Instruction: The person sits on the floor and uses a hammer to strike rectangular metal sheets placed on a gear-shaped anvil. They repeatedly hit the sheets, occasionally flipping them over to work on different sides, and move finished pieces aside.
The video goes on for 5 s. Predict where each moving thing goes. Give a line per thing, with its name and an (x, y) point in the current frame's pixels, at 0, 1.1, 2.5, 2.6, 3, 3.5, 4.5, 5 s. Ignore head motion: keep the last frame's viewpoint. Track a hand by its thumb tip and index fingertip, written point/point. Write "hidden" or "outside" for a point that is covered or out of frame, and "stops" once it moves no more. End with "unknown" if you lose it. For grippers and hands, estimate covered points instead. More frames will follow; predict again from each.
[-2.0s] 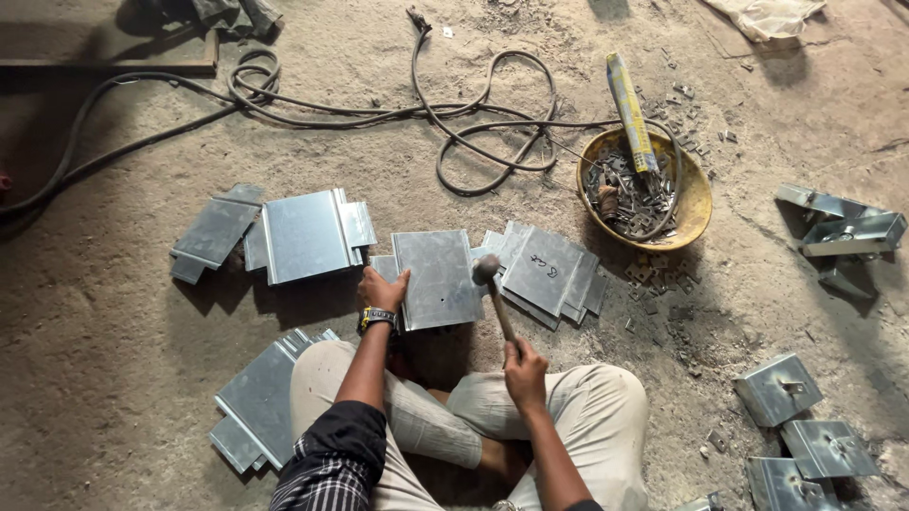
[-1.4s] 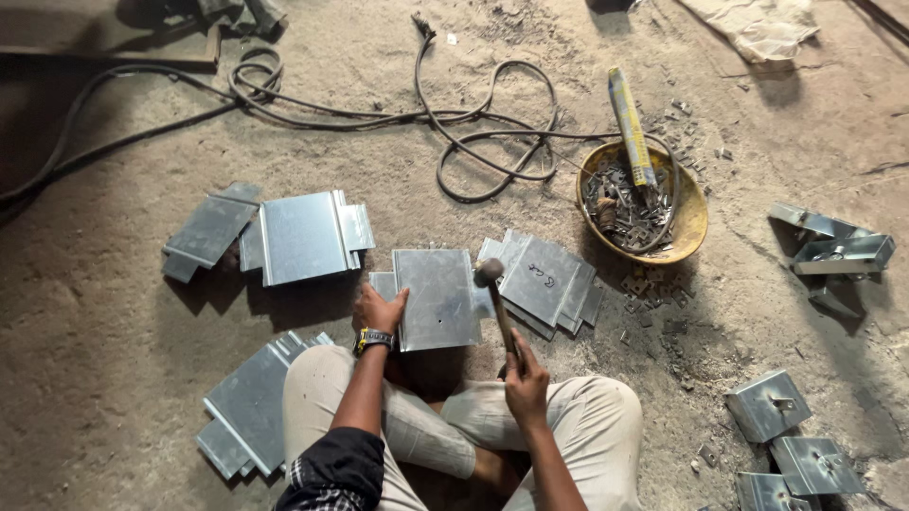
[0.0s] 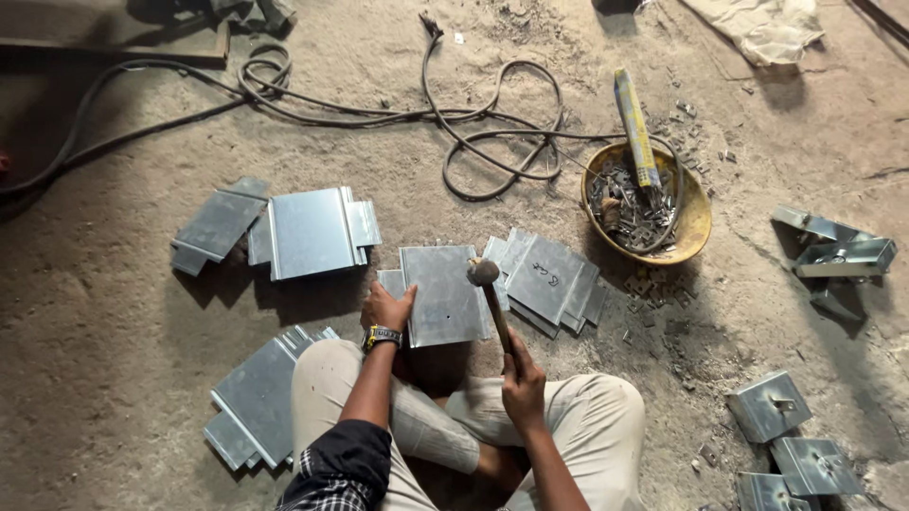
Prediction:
hammer with wooden handle: (493, 302) (518, 287) (502, 279) (497, 279) (518, 285) (532, 288) (512, 295) (501, 290)
tabbed metal sheet with small hole: (442, 295) (444, 306) (445, 313) (448, 314) (441, 304) (422, 299) (417, 292) (419, 291)
left hand: (415, 289)/(384, 292) (416, 299)/(383, 299) (414, 307)/(380, 307) (415, 308)/(381, 307) (412, 294)/(378, 296) (396, 289)/(363, 293) (388, 283)/(356, 288) (387, 280)/(354, 284)
right hand: (508, 357)/(512, 329) (520, 348)/(525, 324) (509, 331)/(512, 309) (505, 330)/(504, 310) (519, 340)/(525, 323) (531, 348)/(540, 333) (511, 346)/(523, 338) (502, 337)/(508, 325)

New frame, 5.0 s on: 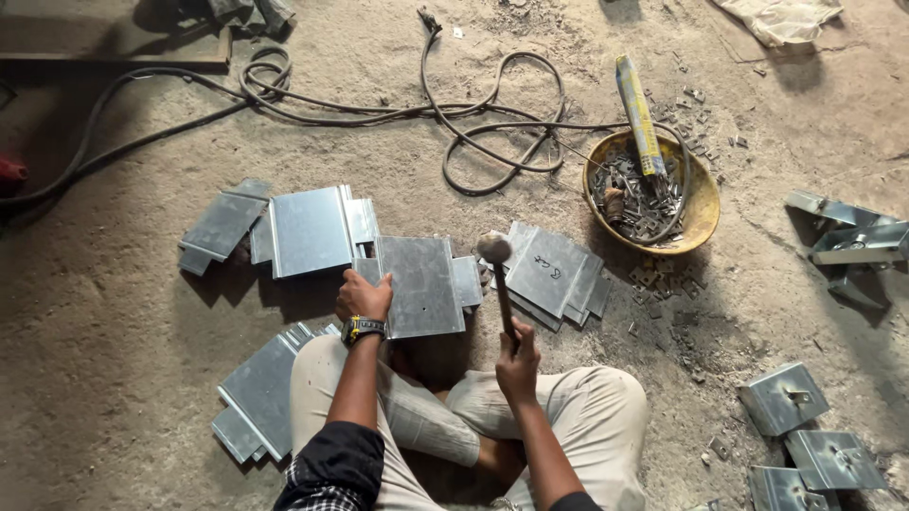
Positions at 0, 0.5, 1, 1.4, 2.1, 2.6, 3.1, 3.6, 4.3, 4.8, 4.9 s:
hammer with wooden handle: (501, 284) (491, 285) (488, 283) (487, 281) (496, 283) (498, 289) (492, 298) (501, 293) (500, 289) (515, 292) (516, 308)
tabbed metal sheet with small hole: (420, 287) (420, 282) (413, 271) (417, 271) (418, 269) (417, 269) (414, 271) (416, 264) (424, 265) (417, 287) (421, 291)
left hand: (389, 276)/(357, 282) (388, 271)/(356, 278) (383, 262)/(350, 268) (386, 262)/(352, 269) (387, 262)/(353, 268) (385, 260)/(352, 265) (386, 260)/(353, 266) (385, 258)/(351, 265) (393, 254)/(359, 260) (374, 288)/(356, 297) (383, 304)/(369, 312)
right hand: (503, 331)/(509, 319) (500, 334)/(502, 322) (497, 329)/(499, 320) (501, 325)/(504, 316) (504, 333)/(509, 318) (504, 337)/(507, 322) (502, 349)/(503, 330) (508, 347)/(506, 329) (510, 341)/(509, 323) (521, 339)/(522, 326) (521, 343)/(524, 333)

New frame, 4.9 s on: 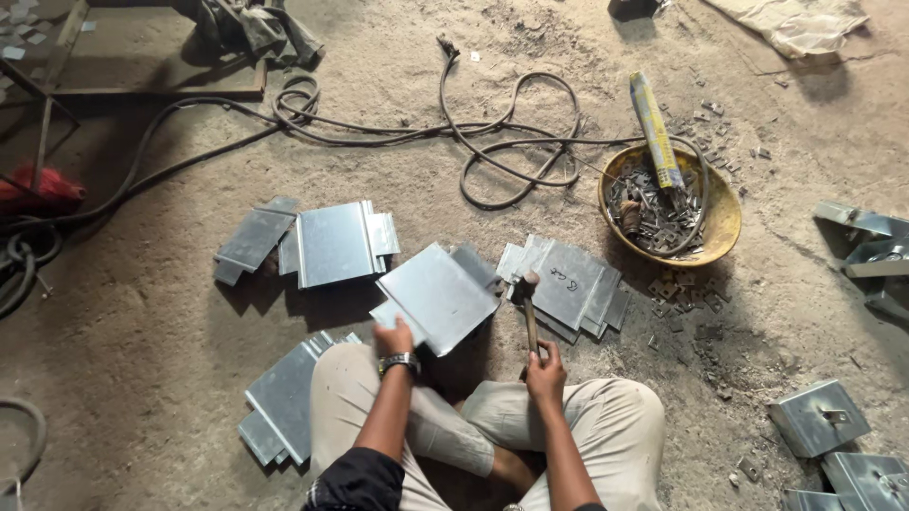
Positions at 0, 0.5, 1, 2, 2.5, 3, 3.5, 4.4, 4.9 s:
hammer with wooden handle: (530, 315) (548, 338) (543, 335) (546, 342) (630, 265) (514, 295) (663, 291) (555, 276) (632, 272)
tabbed metal sheet with small hole: (438, 298) (461, 292) (450, 287) (458, 324) (461, 330) (459, 332) (462, 329) (462, 327) (461, 321)
left hand: (401, 310)/(387, 317) (511, 337)/(504, 324) (450, 246)/(427, 212) (419, 314)/(406, 309) (424, 312)/(403, 312) stops
right hand: (534, 350)/(537, 340) (537, 353)/(549, 350) (533, 354)/(547, 353) (539, 332)/(530, 340) (583, 302)/(585, 298) (517, 322)/(517, 330) (592, 306)/(584, 293) (526, 291)/(523, 299) (573, 310)/(567, 303)

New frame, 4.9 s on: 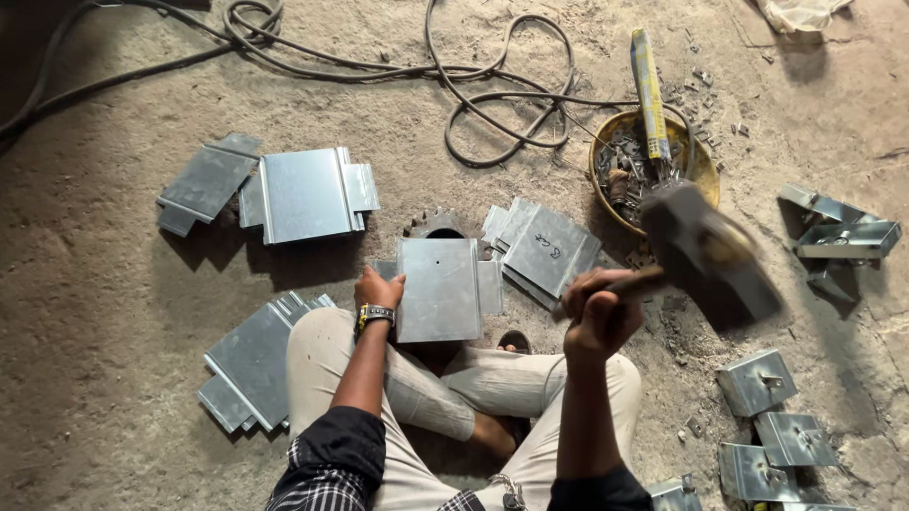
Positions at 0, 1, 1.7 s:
hammer with wooden handle: (668, 274) (490, 269) (502, 264)
right hand: (603, 309)/(587, 296) (499, 292)/(494, 309) (502, 289)/(494, 298)

